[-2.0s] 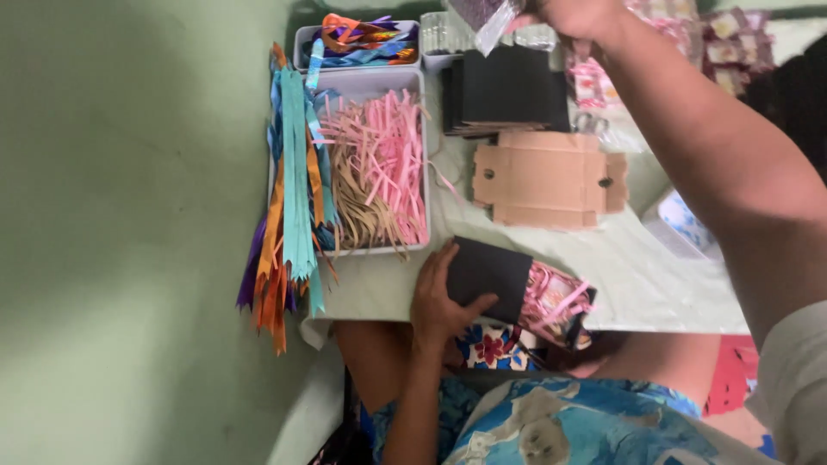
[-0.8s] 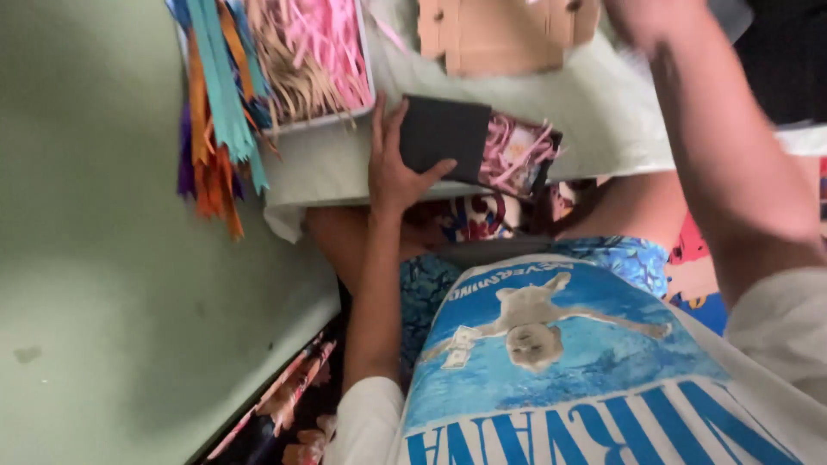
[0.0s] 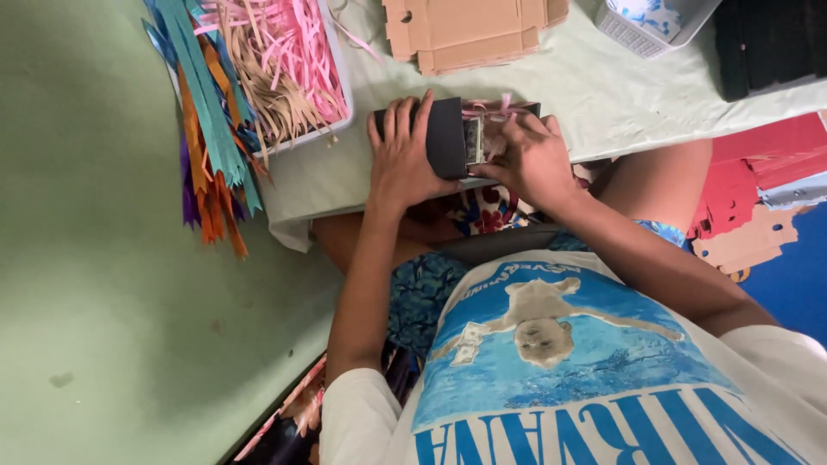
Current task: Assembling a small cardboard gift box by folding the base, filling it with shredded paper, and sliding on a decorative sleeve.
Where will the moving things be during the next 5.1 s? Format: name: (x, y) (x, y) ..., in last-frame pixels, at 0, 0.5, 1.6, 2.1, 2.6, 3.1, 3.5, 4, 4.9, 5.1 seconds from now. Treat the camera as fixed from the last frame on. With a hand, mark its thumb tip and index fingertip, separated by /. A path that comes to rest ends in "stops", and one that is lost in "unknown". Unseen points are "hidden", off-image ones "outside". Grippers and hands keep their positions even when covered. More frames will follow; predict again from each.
black cardboard sleeve: (424, 138) (414, 140) (438, 132) (450, 131) (444, 133) (450, 137) (467, 136) (457, 126) stops
black box tray with pink shredded paper: (501, 134) (503, 133) (508, 121) (513, 119) (506, 116) (511, 128) hidden hidden hidden hidden
left hand: (464, 185)/(430, 95) (478, 160)/(482, 118) (447, 181)/(433, 97) (462, 178)/(447, 103) (483, 175)/(451, 86) (480, 181)/(466, 93) (504, 178)/(486, 88) (492, 170)/(467, 83) (489, 165)/(470, 80) (491, 168)/(493, 94)
right hand: (478, 171)/(488, 127) (517, 146)/(510, 136) (540, 162)/(531, 79) (536, 166)/(526, 81) (518, 133)/(508, 116) (510, 113)/(510, 100) (507, 86)/(506, 47) (493, 113)/(489, 103) (496, 117)/(501, 105) (493, 116)/(493, 107)

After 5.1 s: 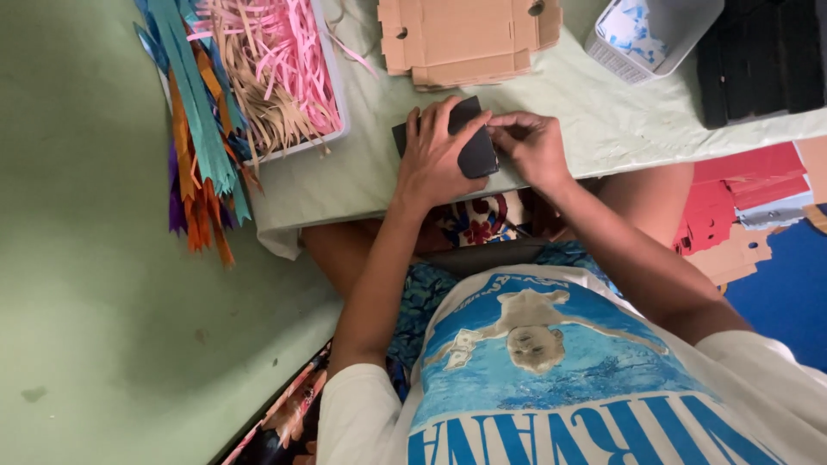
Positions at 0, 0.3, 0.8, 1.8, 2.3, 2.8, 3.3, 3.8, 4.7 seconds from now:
left hand: (482, 182)/(486, 109) (483, 183)/(483, 109) (472, 173)/(474, 119) (471, 178)/(461, 111) (472, 178)/(464, 115) (473, 178)/(458, 121) (484, 179)/(477, 121) stops
right hand: (485, 131)/(485, 122) (489, 143)/(484, 106) (478, 137)/(473, 123) (481, 135)/(479, 114) (482, 140)/(472, 133) (478, 138)/(488, 110) (495, 132)/(523, 107) (491, 143)/(496, 120) (497, 147)/(495, 122)

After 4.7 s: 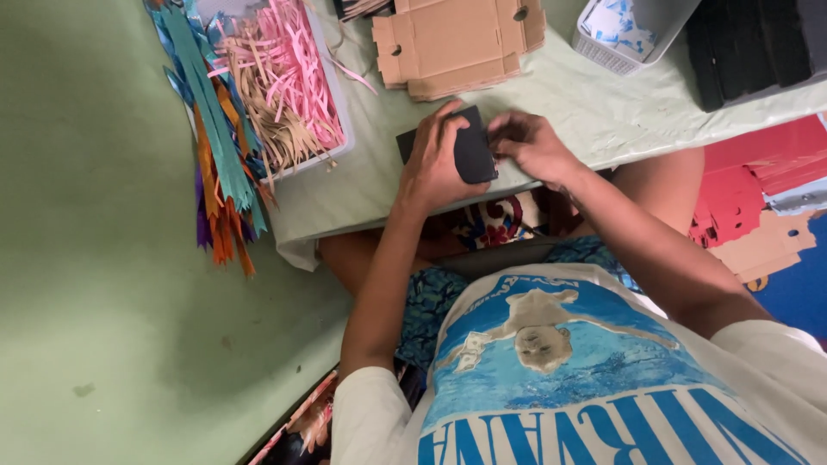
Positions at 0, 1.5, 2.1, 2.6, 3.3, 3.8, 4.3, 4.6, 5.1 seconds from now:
black cardboard sleeve: (451, 149) (475, 124) (485, 123) (492, 134) (483, 115) (476, 130) (486, 125) (488, 124) outside
left hand: (484, 185)/(468, 126) (445, 162)/(420, 134) (442, 169)/(416, 134) (457, 165)/(431, 134) (473, 144)/(407, 122) (454, 152)/(427, 136) (491, 160)/(430, 126) (498, 167)/(437, 128) (510, 173)/(480, 138)
right hand: (493, 148)/(490, 125) (485, 148)/(513, 95) (483, 158)/(525, 86) (505, 145)/(521, 109) (509, 132)/(547, 75) (493, 152)/(525, 99) (496, 168)/(530, 94) (498, 171)/(534, 104) outside

